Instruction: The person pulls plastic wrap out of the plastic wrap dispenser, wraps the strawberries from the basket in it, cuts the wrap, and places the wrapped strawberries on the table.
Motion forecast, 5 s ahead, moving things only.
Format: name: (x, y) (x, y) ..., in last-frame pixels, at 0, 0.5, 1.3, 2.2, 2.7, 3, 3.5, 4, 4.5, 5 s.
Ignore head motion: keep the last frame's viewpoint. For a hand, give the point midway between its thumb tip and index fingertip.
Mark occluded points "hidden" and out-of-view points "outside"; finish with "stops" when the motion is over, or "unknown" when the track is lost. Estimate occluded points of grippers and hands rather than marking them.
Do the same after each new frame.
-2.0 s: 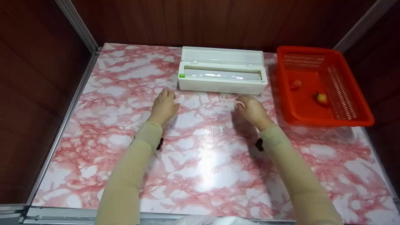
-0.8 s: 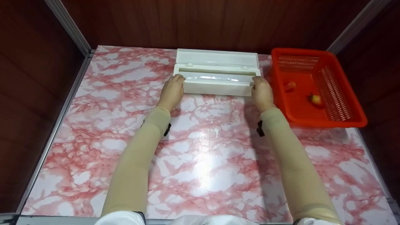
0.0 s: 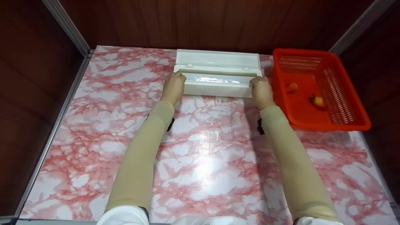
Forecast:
clear plastic wrap sheet: (218, 80) (218, 80) (219, 79) (219, 76) (220, 74) (221, 73) (222, 71) (222, 69) stops
left hand: (187, 79) (187, 78) (186, 73) (188, 72) (188, 68) (188, 66) (187, 62) (187, 59) (187, 56) (187, 53)
right hand: (256, 83) (256, 82) (256, 78) (258, 74) (260, 70) (262, 68) (264, 64) (267, 60) (269, 57) (272, 54)

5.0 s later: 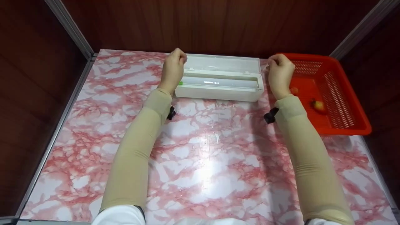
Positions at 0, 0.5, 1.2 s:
left hand: (188, 56) (189, 53) (189, 45)
right hand: (272, 58) (274, 55) (279, 48)

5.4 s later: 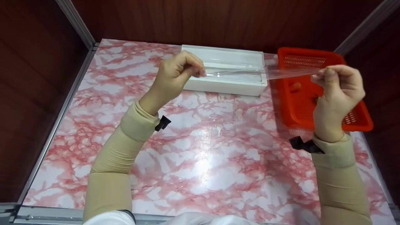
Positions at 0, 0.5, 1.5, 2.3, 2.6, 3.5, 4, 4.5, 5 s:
clear plastic wrap sheet: (250, 74) (247, 93) (231, 119) (222, 120) stops
left hand: (203, 67) (212, 108) (198, 141) (193, 151) (193, 152) (194, 154) (203, 153) (202, 156) (218, 151)
right hand: (329, 67) (320, 95) (281, 142) (259, 161) (257, 162) (252, 163) (249, 160) (249, 160) (252, 162)

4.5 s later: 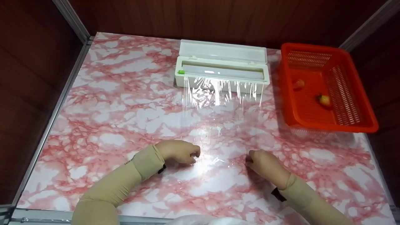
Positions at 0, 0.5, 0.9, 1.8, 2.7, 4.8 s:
left hand: (201, 157) (218, 152) (223, 161) (220, 164) unknown
right hand: (250, 161) (253, 164) (253, 164) (293, 116) (341, 45) unknown

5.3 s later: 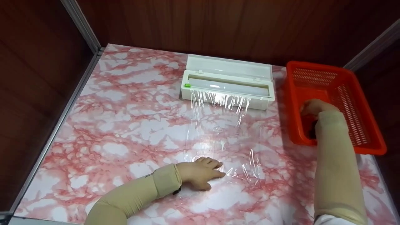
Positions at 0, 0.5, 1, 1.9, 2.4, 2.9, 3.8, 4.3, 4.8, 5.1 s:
red and yellow strawberry: hidden hidden (301, 79) (228, 145) (225, 154) (221, 158) (223, 159) stops

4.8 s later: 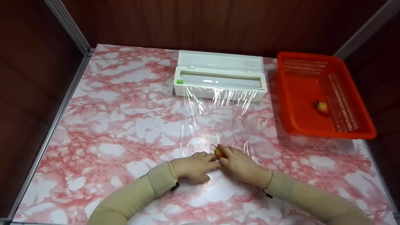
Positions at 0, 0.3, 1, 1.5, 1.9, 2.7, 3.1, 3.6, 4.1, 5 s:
clear plastic wrap sheet: (219, 124) (219, 124) (220, 122) (220, 120) (221, 118) (223, 117) (223, 117) (222, 116) (221, 116) (218, 116)
red and yellow strawberry: (220, 153) (220, 153) (220, 150) (221, 147) (223, 144) (226, 144) (226, 142) (224, 141) stops
left hand: (219, 170) (219, 169) (219, 159) (226, 151) (226, 144) (227, 141) (226, 140) (225, 137) (220, 138) (195, 145)
right hand: (225, 160) (225, 159) (226, 151) (225, 146) (227, 143) (240, 140) (250, 133) (230, 141) (231, 139) (228, 137)

